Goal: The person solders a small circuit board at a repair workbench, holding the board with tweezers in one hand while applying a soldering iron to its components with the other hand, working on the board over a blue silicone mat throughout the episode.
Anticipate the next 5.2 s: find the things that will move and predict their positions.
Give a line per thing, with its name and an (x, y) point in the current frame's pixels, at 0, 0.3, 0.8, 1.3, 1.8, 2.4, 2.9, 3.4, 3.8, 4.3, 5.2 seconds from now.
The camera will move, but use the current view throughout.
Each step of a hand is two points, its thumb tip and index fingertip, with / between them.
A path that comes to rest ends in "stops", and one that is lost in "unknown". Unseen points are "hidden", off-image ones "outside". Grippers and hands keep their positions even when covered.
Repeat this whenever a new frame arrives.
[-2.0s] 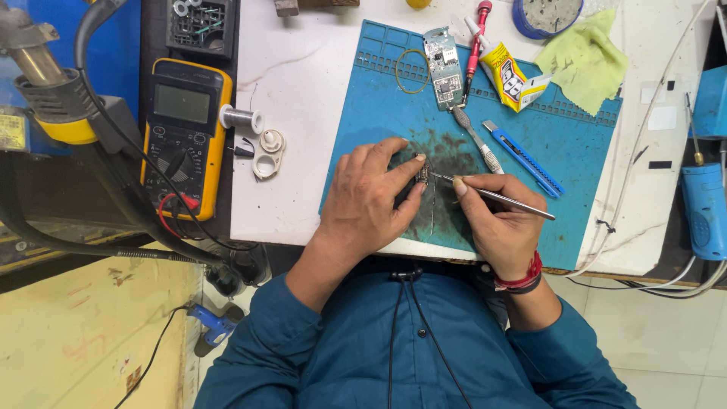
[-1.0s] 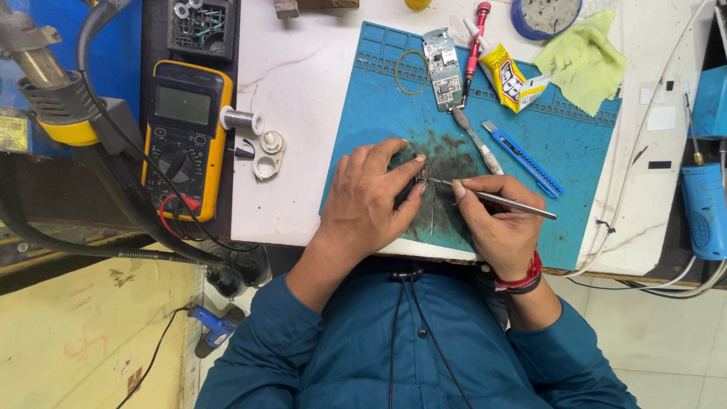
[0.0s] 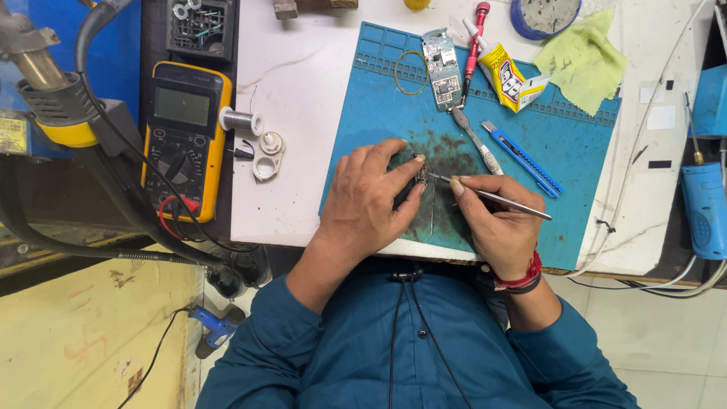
metal tweezers: (491, 195) (492, 199) (498, 203) (509, 207) (490, 193) (459, 242) (262, 313) outside (269, 179) (248, 198) (361, 194)
grey soldering iron: (104, 10) (104, 10) (104, 10) (104, 10) (104, 10) (104, 10) (104, 10) (236, 73) (471, 176) (388, 186) (475, 192)
left hand: (420, 190)/(419, 160) (422, 193)/(421, 163) (427, 198)/(426, 168) (418, 204)/(417, 174) outside (400, 227)/(422, 192) (306, 272)/(288, 258) (148, 398)/(118, 387) (312, 178)/(305, 161) (291, 186)/(280, 172) (392, 189)/(389, 173)
right hand: (458, 188)/(462, 179) (460, 190)/(463, 181) (465, 194)/(470, 185) (465, 195)/(472, 191) (458, 186)/(466, 175) (419, 223)/(432, 214) (232, 95)/outside (223, 66)/(232, 52) (439, 196)/(453, 163) (375, 216)/(373, 183) (462, 191)/(479, 173)

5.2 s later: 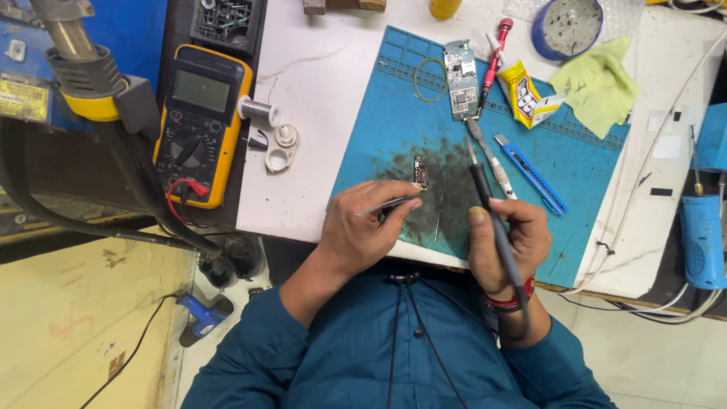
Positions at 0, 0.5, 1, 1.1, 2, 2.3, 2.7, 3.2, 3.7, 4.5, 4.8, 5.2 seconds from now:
metal tweezers: (386, 206) (365, 182) (386, 185) (382, 184) stops
grey soldering iron: (492, 212) (501, 230) (496, 225) (495, 227) (474, 234) (473, 233) (485, 233) (472, 237) (474, 236) (471, 235) stops
left hand: (416, 203)/(415, 189) (403, 182)/(400, 173) (416, 184)/(413, 178) (413, 182)/(410, 177) (412, 179)/(409, 174) unknown
right hand: (480, 210)/(498, 194) (481, 216)/(492, 202) (469, 209)/(478, 199) (464, 211)/(478, 203) (446, 210)/(459, 208) (445, 209)/(458, 208) (456, 217)/(474, 204) (437, 217)/(457, 202) (434, 216)/(453, 207) stops

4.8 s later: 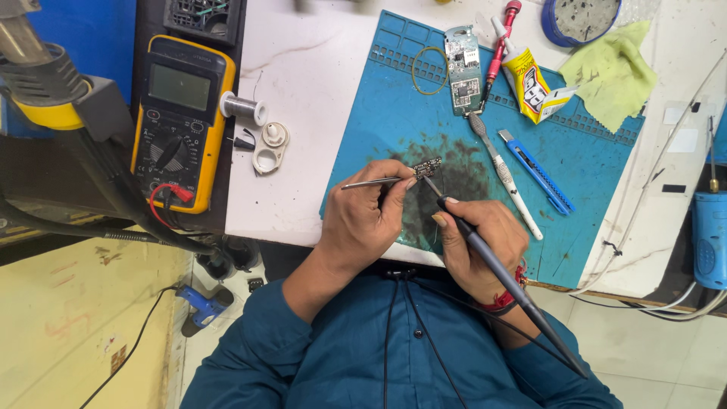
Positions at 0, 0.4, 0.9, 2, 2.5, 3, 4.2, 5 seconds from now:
small dark circuit board: (426, 168) (426, 168) (425, 167) (427, 169) (426, 168) (425, 167) (425, 169) (409, 177)
grey soldering iron: (473, 239) (469, 238) (473, 236) (478, 238) (478, 238) (477, 238) (480, 238) (450, 222)
right hand: (432, 214)/(451, 205) (432, 214)/(451, 206) (437, 211)/(454, 204) (442, 209)/(459, 206) (442, 209)/(460, 205) (438, 211)/(455, 205) (445, 210)/(460, 200) (426, 198)/(432, 168)

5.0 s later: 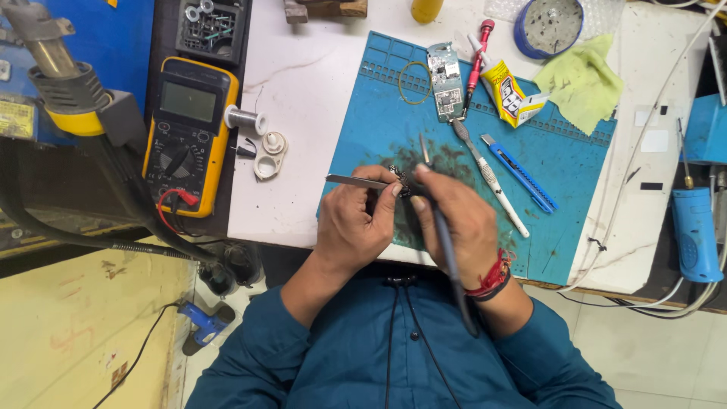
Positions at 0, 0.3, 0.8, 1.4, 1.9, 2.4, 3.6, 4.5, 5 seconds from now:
grey soldering iron: (440, 222) (459, 226) (459, 233) (465, 233) (458, 236) (459, 232) stops
right hand: (416, 200)/(420, 171) (430, 208)/(444, 190) (432, 208)/(441, 206) (431, 214)/(448, 198) (431, 212)/(437, 208) (432, 209)/(439, 206) stops

